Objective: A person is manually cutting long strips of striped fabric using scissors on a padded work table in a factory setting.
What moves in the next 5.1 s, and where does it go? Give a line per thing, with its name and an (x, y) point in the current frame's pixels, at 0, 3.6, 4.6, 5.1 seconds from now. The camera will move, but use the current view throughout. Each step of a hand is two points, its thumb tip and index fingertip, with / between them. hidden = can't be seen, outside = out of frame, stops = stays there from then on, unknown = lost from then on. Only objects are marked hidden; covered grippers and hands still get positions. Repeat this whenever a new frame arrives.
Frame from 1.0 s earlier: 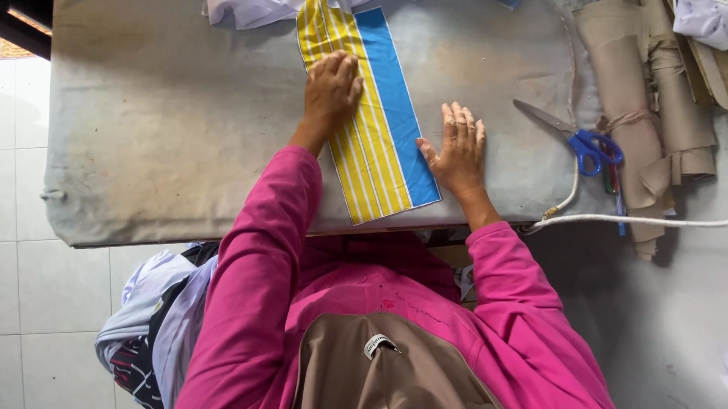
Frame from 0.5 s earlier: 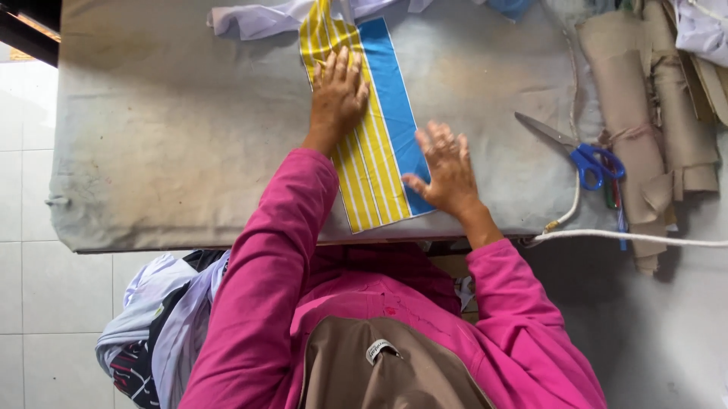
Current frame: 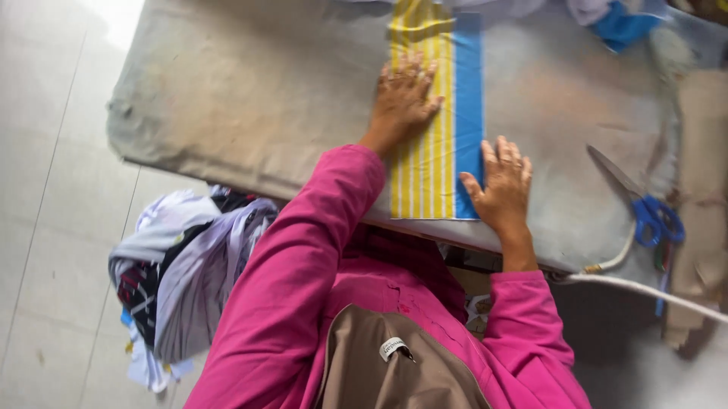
left hand: (440, 99)/(434, 64) (397, 168)/(383, 140) stops

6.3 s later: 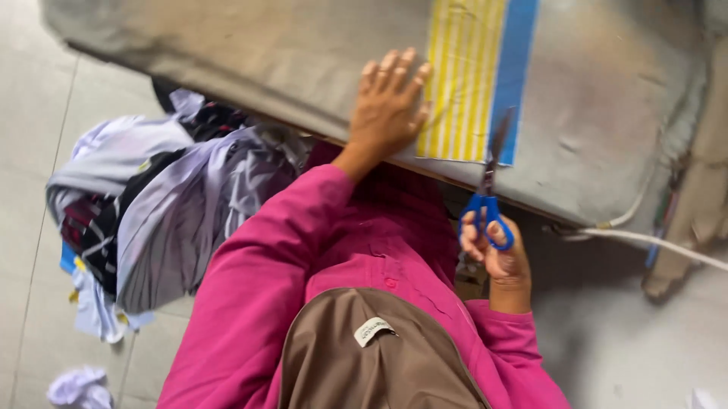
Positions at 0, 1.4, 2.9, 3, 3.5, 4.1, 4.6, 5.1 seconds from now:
blue-handled scissors: (487, 193) (480, 214) (484, 189) (484, 189) (486, 186) (488, 171) (486, 160) (490, 153)
left hand: (428, 104)/(426, 65) (472, 117)/(480, 81) (470, 117)/(480, 82) (470, 117)/(480, 81) (471, 116)/(482, 80) (470, 117)/(478, 79) stops
right hand: (494, 226)/(468, 215) (475, 234)/(465, 243) (481, 206)/(468, 220) (480, 207)/(468, 220) (480, 205)/(471, 218) (483, 187)/(473, 202) (476, 178)/(471, 193) (480, 167)/(475, 184)

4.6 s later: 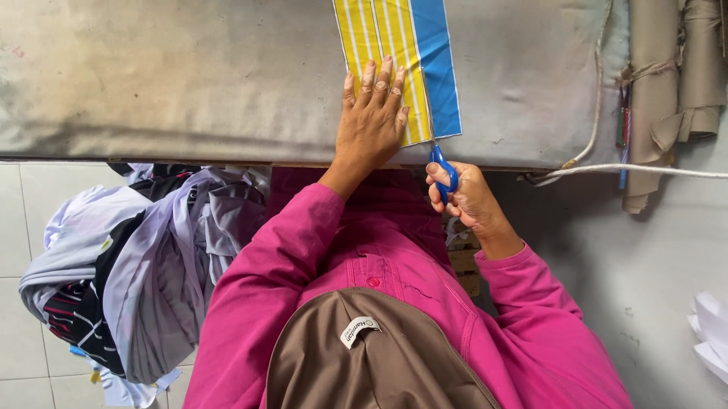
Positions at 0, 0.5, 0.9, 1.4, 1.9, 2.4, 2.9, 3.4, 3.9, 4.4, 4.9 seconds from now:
blue-handled scissors: (435, 145) (436, 137) (435, 120) (438, 114) (438, 112) (435, 102) (431, 91) (431, 74) (430, 61) (449, 66) (523, 36)
yellow and white striped fabric: (377, 45) (377, 45) (377, 45) (377, 45) (377, 45) (377, 45) (377, 45) (377, 45) (377, 45) (377, 45) (401, 26)
blue fabric strip: (433, 43) (433, 43) (433, 43) (433, 43) (433, 43) (433, 43) (433, 43) (433, 43) (433, 43) (433, 43) (448, 20)
left hand: (406, 107)/(403, 69) (406, 107)/(402, 68) (406, 107)/(403, 67) (406, 108)/(404, 68) (405, 110)/(403, 68) (404, 111)/(404, 69) (404, 111)/(403, 70) (404, 112)/(404, 70) (404, 111)/(403, 70) (404, 111)/(403, 71) (398, 153)/(395, 130)
right hand: (429, 166)/(430, 181) (431, 154)/(431, 171) (432, 133)/(429, 156) (432, 121)/(427, 146) (429, 115)/(428, 139) (424, 103)/(423, 128) (416, 90)/(418, 116) (422, 70)/(419, 102) (422, 56)/(416, 89) (439, 69)/(440, 91) (450, 122)/(462, 110)

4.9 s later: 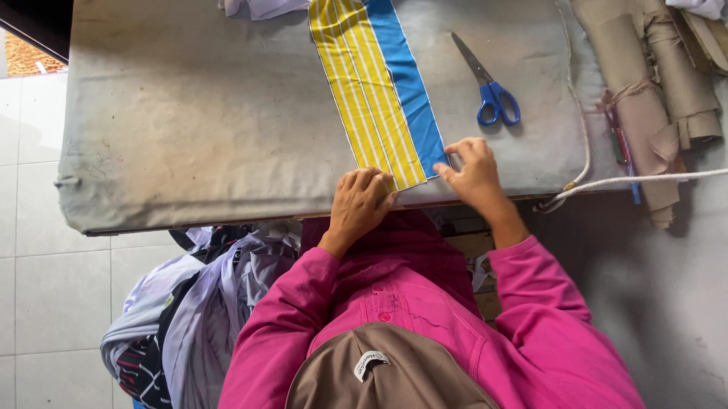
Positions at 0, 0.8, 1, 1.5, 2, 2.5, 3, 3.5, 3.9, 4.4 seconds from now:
blue-handled scissors: (488, 86) (488, 86) (488, 86) (493, 84) (499, 102) (464, 219) (448, 203) (446, 197) (443, 187) (441, 182)
yellow and white striped fabric: (364, 95) (405, 155) (410, 143) (405, 99) (397, 115) stops
blue fabric strip: (408, 85) (460, 164) (463, 169) (446, 139) stops
left hand: (397, 193)/(391, 174) (424, 268)/(420, 263) (422, 264)/(421, 257) (385, 73)/(374, 74) (357, 80)/(366, 78) (415, 150)/(407, 119) (412, 156)/(403, 124) stops
right hand: (443, 162)/(451, 151) (516, 242)/(516, 224) (523, 250)/(522, 225) (493, 107)/(506, 98) (503, 126)/(498, 128) (477, 233)/(461, 250) (451, 211)/(444, 228) (446, 206)/(443, 223) (444, 192)/(438, 213) (440, 186)/(436, 208)

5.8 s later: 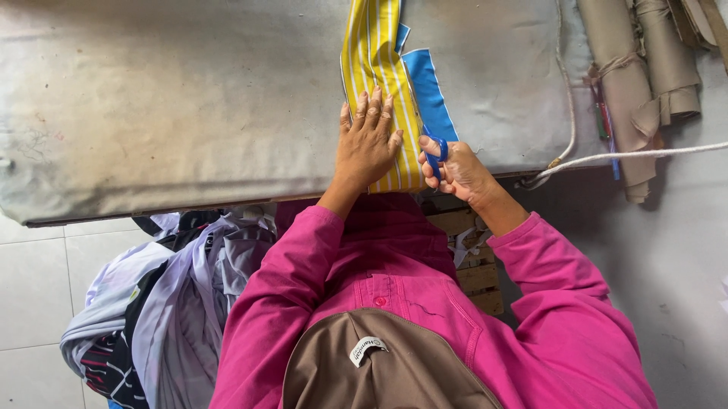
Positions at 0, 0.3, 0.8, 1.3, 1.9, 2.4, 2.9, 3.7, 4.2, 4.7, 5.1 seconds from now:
blue-handled scissors: (425, 134) (425, 129) (423, 122) (422, 123) (521, 51) stops
yellow and white striped fabric: (377, 85) (377, 85) (377, 85) (377, 85) (377, 85) (377, 85) (377, 85) (382, 86) (409, 90) (441, 95) (372, 103)
blue fabric strip: (433, 110) (433, 110) (433, 110) (433, 110) (443, 116) (441, 156) (236, 156) hidden hidden hidden hidden
left hand: (401, 132)/(391, 96) (401, 132)/(391, 97) (402, 132)/(392, 97) (402, 133)/(393, 97) (439, 150)/(436, 113) (425, 152)/(420, 154) (176, 173)/(177, 168) (3, 330)/outside (349, 129)/(343, 110) (431, 50)/(417, 47) outside
right hand: (422, 134)/(421, 158) (419, 130)/(419, 154) (416, 123)/(417, 147) (415, 125)/(417, 146) (486, 86)/(507, 68) (515, 78)/(520, 72) (512, 85)/(509, 87) (410, 122)/(417, 115) (405, 204)/(400, 183) (441, 272)/(430, 251) (504, 261)/(492, 253)

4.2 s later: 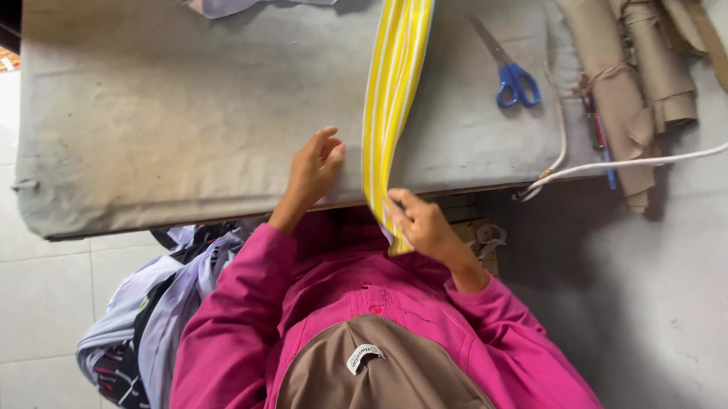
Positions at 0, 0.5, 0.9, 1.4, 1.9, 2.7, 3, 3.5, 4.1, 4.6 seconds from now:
yellow and white striped fabric: (390, 108) (428, 112) (355, 121) (457, 137) (408, 156) (352, 146) (353, 153) (353, 145) (325, 101) (326, 103)
left hand: (338, 146)/(333, 128) (420, 70)/(408, 67) outside outside (205, 35)/outside (187, 63)/(176, 48) (198, 61)/(168, 49) (295, 34)/(293, 37) (332, 47)/(315, 13) (414, 166)/(422, 135)
right hand: (391, 216)/(387, 196) (431, 283)/(419, 262) (497, 273)/(485, 265) (609, 287)/(654, 268) (551, 285)/(546, 270) (434, 206)/(434, 193) (434, 216)/(433, 204) (429, 218)/(429, 214) (454, 104)/(465, 86) (510, 101)/(522, 90)

